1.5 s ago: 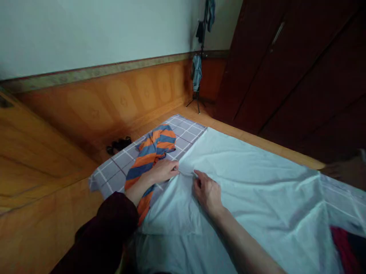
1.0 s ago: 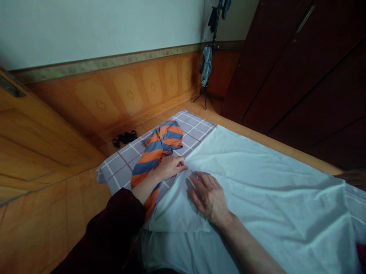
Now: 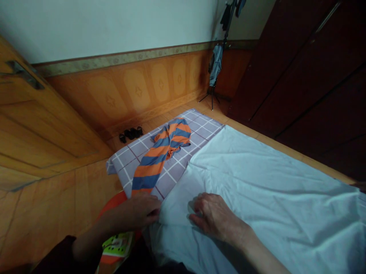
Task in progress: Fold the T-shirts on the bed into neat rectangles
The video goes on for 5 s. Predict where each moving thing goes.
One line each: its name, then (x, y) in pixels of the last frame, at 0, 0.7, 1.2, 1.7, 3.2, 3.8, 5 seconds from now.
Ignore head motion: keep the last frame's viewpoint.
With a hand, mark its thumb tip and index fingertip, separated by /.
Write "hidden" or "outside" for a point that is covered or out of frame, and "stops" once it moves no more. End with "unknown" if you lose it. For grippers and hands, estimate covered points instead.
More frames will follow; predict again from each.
pale mint T-shirt: (254, 194) (251, 203) (246, 216) (250, 227) (229, 209) (238, 219) (233, 214)
left hand: (157, 214)/(155, 218) (191, 168)/(197, 166) (194, 185)/(205, 174) (202, 228)/(231, 240) outside outside outside
right hand: (194, 216)/(197, 216) (192, 215)/(198, 216) (192, 226)/(199, 224) unknown

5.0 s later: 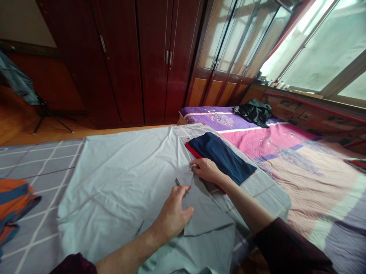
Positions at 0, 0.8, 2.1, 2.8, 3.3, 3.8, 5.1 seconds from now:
pale mint T-shirt: (143, 194) (141, 192) (140, 193) (145, 194) (146, 203) (150, 204) (154, 211)
left hand: (190, 207)/(190, 186) (177, 206)/(185, 185) (168, 192)/(180, 178) (194, 214)/(187, 184) (164, 262)/(171, 233) outside outside
right hand: (197, 168)/(191, 165) (211, 195)/(210, 191) (231, 237)/(225, 242) (184, 194)/(184, 173) outside/(207, 251) (230, 262)/(218, 254) (229, 240)/(219, 237)

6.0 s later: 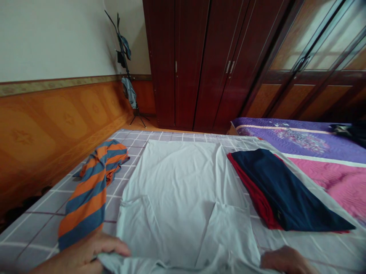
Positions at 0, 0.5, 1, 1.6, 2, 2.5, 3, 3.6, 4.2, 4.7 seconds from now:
pale mint T-shirt: (184, 205) (184, 176) (184, 176) (185, 171) stops
left hand: (108, 248)/(124, 239) (149, 149)/(153, 146) (155, 146)/(155, 144) (164, 148)/(166, 142) (175, 162)/(175, 151) (171, 156)/(171, 147) (172, 157)/(173, 148) unknown

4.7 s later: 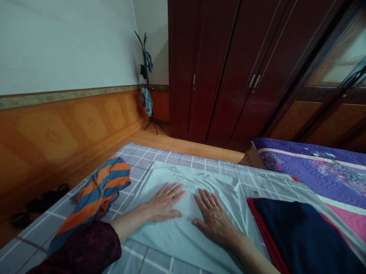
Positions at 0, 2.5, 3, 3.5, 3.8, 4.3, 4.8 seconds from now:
pale mint T-shirt: (190, 209) (195, 212) (190, 218) (187, 219) (184, 217) (185, 216) (194, 222)
left hand: (181, 217)/(185, 194) (123, 231)/(128, 237) unknown

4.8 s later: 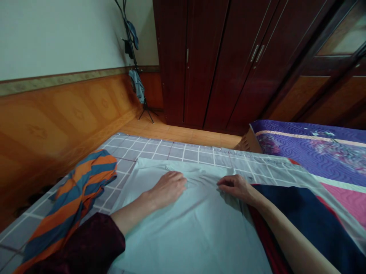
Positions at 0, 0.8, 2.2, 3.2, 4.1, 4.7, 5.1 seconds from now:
pale mint T-shirt: (183, 213) (173, 213) (174, 211) (175, 211) (151, 204) (136, 214) (143, 205)
left hand: (186, 189)/(187, 186) outside/(194, 261) outside outside (136, 238)/(137, 236) (80, 245)/(87, 237) (93, 237)/(100, 222)
right hand: (219, 186)/(218, 188) (252, 227)/(244, 217) (228, 174)/(237, 176) (222, 180)/(229, 178) (179, 151)/(181, 152) (136, 170)/(140, 162) (164, 248)/(167, 222)

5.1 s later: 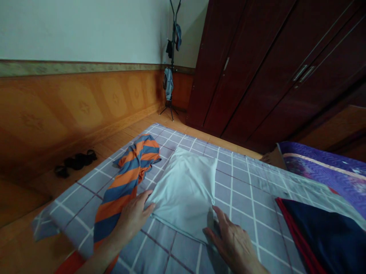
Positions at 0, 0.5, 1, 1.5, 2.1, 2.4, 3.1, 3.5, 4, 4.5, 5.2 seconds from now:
pale mint T-shirt: (186, 190) (198, 209) (202, 210) (197, 210) (197, 210) (197, 210) (197, 210) (197, 210) (197, 210) (194, 202) (193, 197)
left hand: (153, 202)/(154, 193) (167, 229)/(168, 224) (183, 162)/(184, 159) (192, 173)/(196, 165) (194, 187)/(197, 171) (194, 183)/(196, 169) (198, 189)/(201, 176) (211, 227)/(215, 203) outside/(219, 243) (201, 271)/(216, 261) outside/(252, 271)
right hand: (208, 229)/(208, 210) (239, 247)/(227, 223) (216, 184)/(215, 173) (201, 186)/(207, 170) (196, 204)/(202, 180) (205, 215)/(211, 191) outside/(194, 244) (231, 273)/(227, 249) (240, 270)/(231, 259) (231, 229)/(225, 232) (208, 184)/(206, 175)

